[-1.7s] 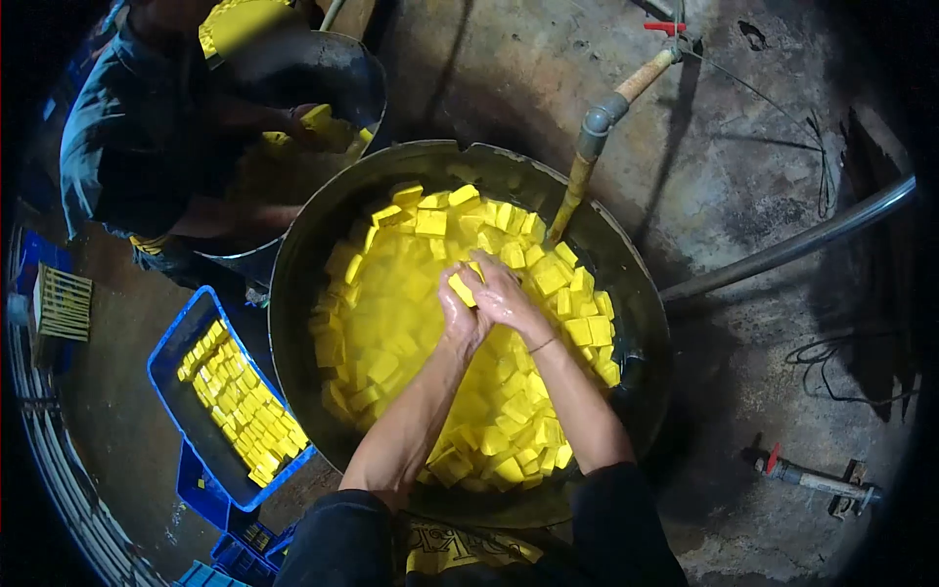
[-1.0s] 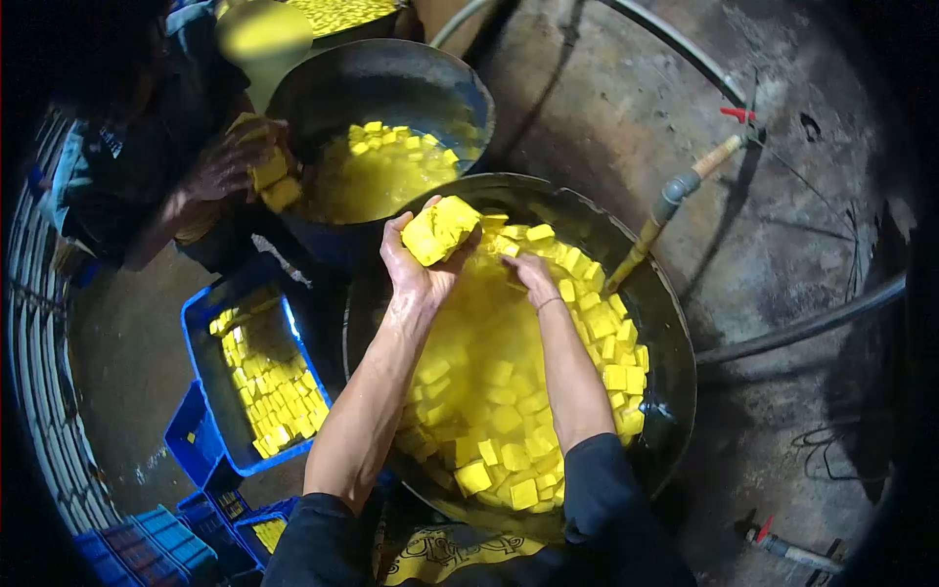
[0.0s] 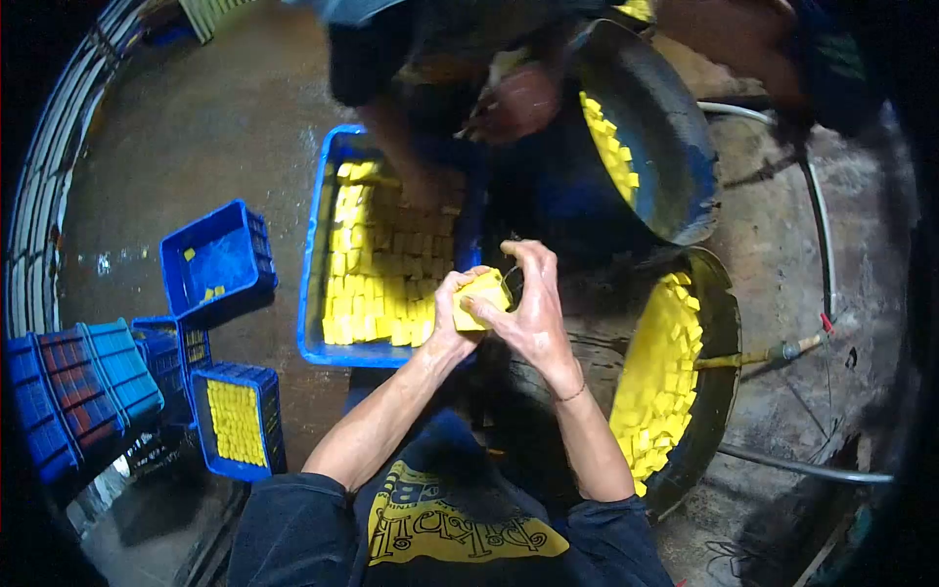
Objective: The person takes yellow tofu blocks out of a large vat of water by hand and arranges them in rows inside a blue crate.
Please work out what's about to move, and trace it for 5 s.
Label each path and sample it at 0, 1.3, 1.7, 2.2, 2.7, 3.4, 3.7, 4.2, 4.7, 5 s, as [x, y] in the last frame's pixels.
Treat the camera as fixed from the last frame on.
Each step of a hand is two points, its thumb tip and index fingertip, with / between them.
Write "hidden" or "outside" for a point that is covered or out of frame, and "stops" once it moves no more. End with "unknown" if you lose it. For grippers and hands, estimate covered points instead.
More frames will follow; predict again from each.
stack of yellow tofu blocks: hidden hidden hidden hidden hidden [688, 361] [695, 316] [706, 283] [613, 295] [567, 318]
left hand: [465, 272]/[489, 269] [576, 291]/[590, 272] [614, 378]/[614, 370] [649, 361]/[646, 351] [653, 359]/[653, 345] [685, 341]/[690, 344] [696, 301]/[701, 292] [711, 260]/[716, 258] [603, 278]/[619, 256] [546, 281]/[558, 264]
right hand: [476, 307]/[503, 257] [638, 370]/[648, 345] [616, 409]/[619, 403] [676, 374]/[674, 369] [671, 345]/[673, 340] [697, 357]/[699, 350] [692, 329]/[690, 317] [614, 341]/[619, 331] [661, 359]/[652, 342] [585, 351]/[591, 330]

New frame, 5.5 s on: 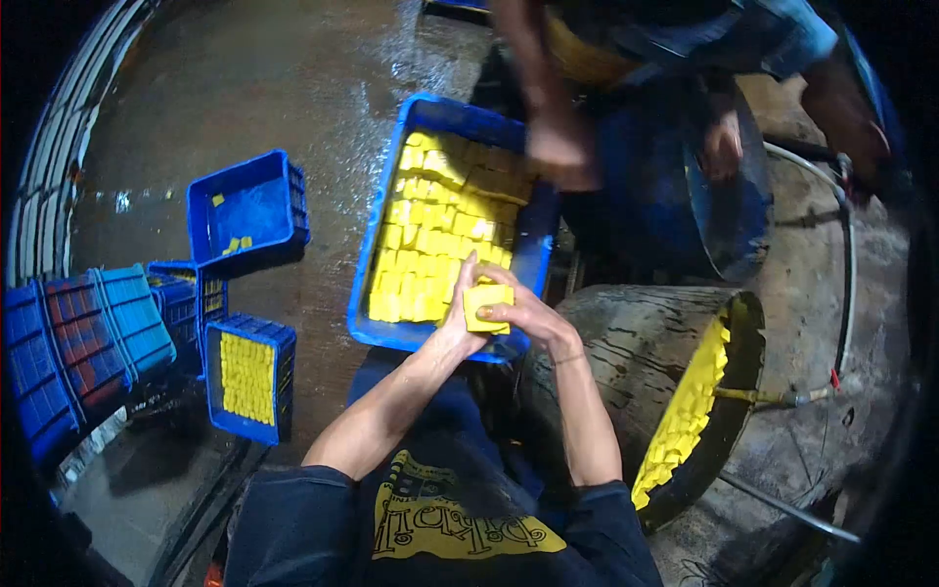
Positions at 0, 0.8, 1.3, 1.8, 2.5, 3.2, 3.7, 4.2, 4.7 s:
stack of yellow tofu blocks: [487, 307] [416, 291] hidden hidden hidden hidden hidden hidden hidden
stack of yellow tofu blocks: hidden hidden hidden hidden hidden [704, 393] [727, 369] [753, 344] [727, 333]
left hand: [469, 258]/[499, 266] [404, 296]/[407, 270] [529, 273]/[544, 245] [624, 392]/[623, 385] [649, 394]/[650, 386] [708, 376]/[707, 378] [730, 354]/[738, 359] [759, 327]/[766, 326] [730, 319]/[743, 308]
right hand: [481, 313]/[480, 273] [417, 283]/[416, 278] [647, 395]/[659, 371] [617, 435]/[621, 425] [683, 380]/[679, 378] [710, 396]/[709, 394] [692, 413]/[696, 405] [664, 385]/[665, 381] [681, 397]/[677, 380]

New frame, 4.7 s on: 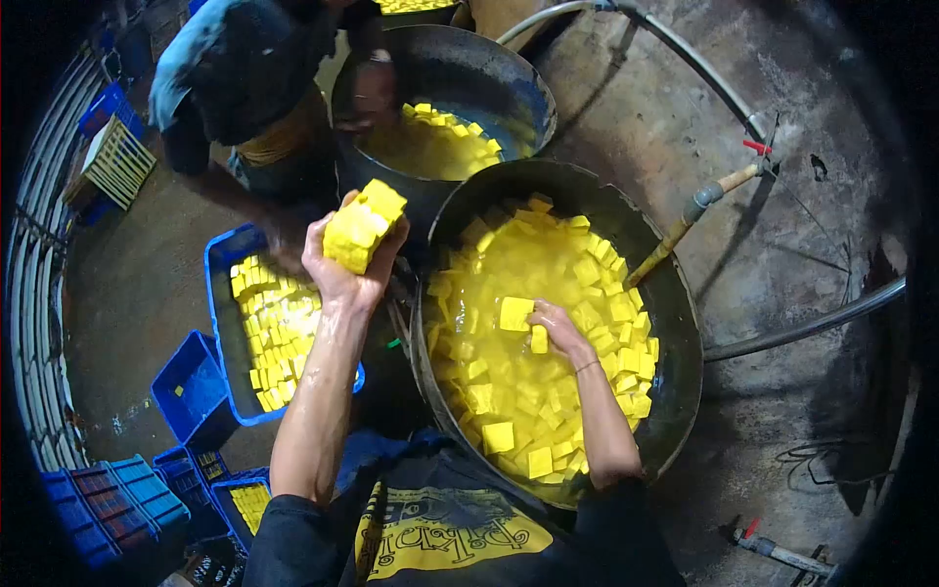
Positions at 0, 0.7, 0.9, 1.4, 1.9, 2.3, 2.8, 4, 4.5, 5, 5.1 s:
stack of yellow tofu blocks: [362, 226] [296, 315] [291, 333] [297, 335] hidden hidden hidden hidden hidden hidden hidden
stack of yellow tofu blocks: hidden hidden hidden hidden hidden hidden hidden [582, 294] [549, 231] [516, 201] [494, 194]
left hand: [328, 216]/[360, 192] [288, 297]/[311, 286] [282, 309]/[305, 305] [309, 368]/[305, 353] [305, 360]/[299, 344] [467, 263]/[483, 250] [492, 367]/[484, 365] [567, 270]/[579, 275] [533, 215]/[556, 212] [493, 181]/[519, 172] [467, 176]/[493, 159]
right hand: [525, 317]/[516, 305] [269, 323]/[282, 286] [271, 348]/[285, 296] [284, 327]/[307, 311] [299, 322]/[314, 309] [526, 336]/[537, 318] [538, 360]/[536, 349] [586, 288]/[591, 285] [551, 332]/[561, 313] [511, 318]/[515, 318] [496, 325]/[506, 318]

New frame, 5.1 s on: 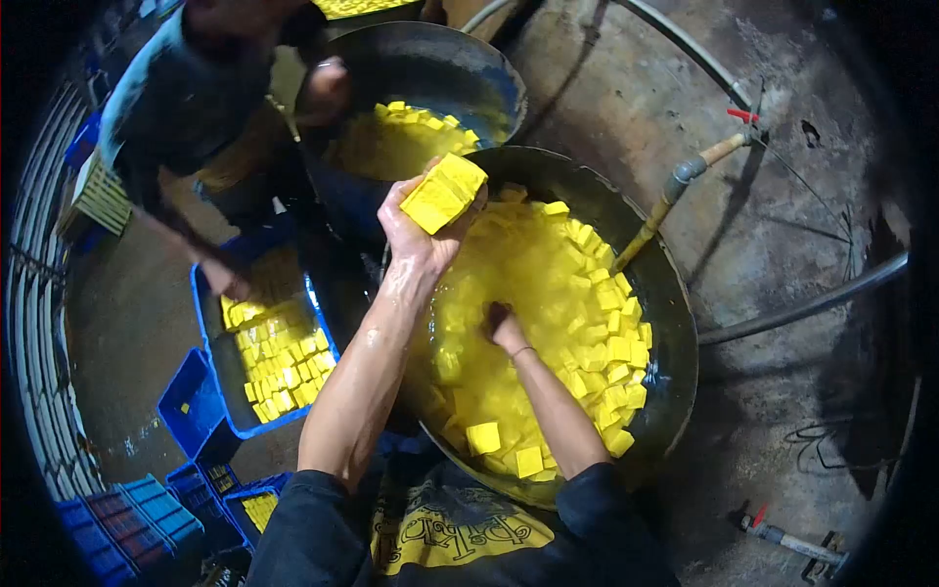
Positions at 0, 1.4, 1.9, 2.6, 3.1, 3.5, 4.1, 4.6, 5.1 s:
stack of yellow tofu blocks: [443, 192] [244, 339] [253, 377] hidden hidden hidden hidden hidden hidden
stack of yellow tofu blocks: hidden hidden hidden hidden hidden hidden [535, 285] [565, 282] [527, 219]
left hand: [411, 177]/[440, 156] [223, 331]/[251, 324] [257, 396]/[245, 378] [438, 295]/[452, 275] [490, 350]/[488, 345] [525, 335]/[526, 330] [541, 280]/[550, 281] [554, 262]/[569, 266] [511, 199]/[531, 197]
right hand: [477, 322]/[488, 314] [229, 339]/[236, 336] [243, 369]/[263, 354] [492, 345]/[501, 327] [530, 367]/[528, 346] [570, 278]/[569, 281] [581, 285]/[582, 276] [573, 267]/[577, 261] [566, 332]/[554, 315]

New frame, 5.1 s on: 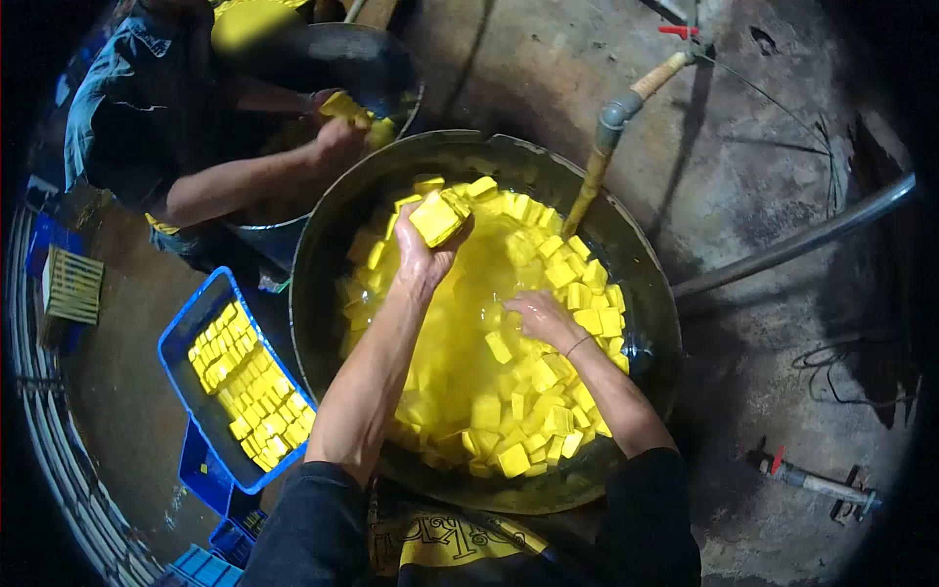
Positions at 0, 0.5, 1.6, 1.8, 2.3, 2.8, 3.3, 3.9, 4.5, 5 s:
stack of yellow tofu blocks: [440, 217] [354, 224] [208, 411] [215, 409] [234, 427] hidden hidden hidden hidden hidden
stack of yellow tofu blocks: hidden hidden hidden hidden hidden hidden hidden hidden [484, 295] [503, 271]
left hand: [416, 200]/[439, 190] [312, 221]/[343, 190] [196, 397]/[207, 382] [193, 404]/[213, 389] [244, 436]/[233, 426] [240, 404]/[220, 400] [439, 378]/[453, 369] [484, 335]/[483, 324] [487, 304]/[495, 292] [480, 245]/[495, 242]
right hand: [522, 320]/[505, 306] [447, 314]/[445, 304] [195, 422]/[186, 375] [203, 412]/[209, 409] [217, 416]/[233, 392] [221, 411]/[226, 394] [486, 358]/[489, 348] [515, 292]/[522, 278] [508, 266]/[509, 249] [505, 260]/[509, 253]

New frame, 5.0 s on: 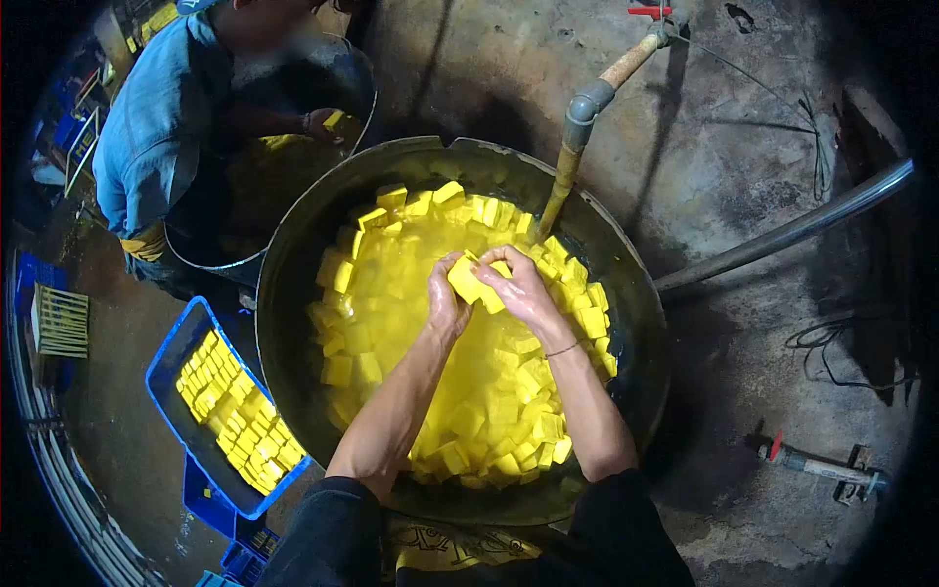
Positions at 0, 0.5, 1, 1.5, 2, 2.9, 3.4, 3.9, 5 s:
stack of yellow tofu blocks: [475, 282] [432, 242] [327, 246] [192, 391] [209, 451] [244, 407] [255, 423] hidden hidden
left hand: [449, 257]/[466, 251] [406, 229]/[430, 215] [282, 244]/[308, 207] [168, 398]/[169, 368] [196, 432]/[202, 410] [268, 418]/[265, 410] [265, 438]/[247, 422] [230, 375]/[215, 355] [468, 360]/[466, 353]
right hand: [476, 272]/[479, 264] [517, 344]/[507, 326] [446, 373]/[445, 367] [371, 414]/[361, 394] [202, 472]/[197, 445] [224, 417]/[240, 396] [243, 409]/[253, 385] [248, 462]/[244, 430] [483, 282]/[484, 282]

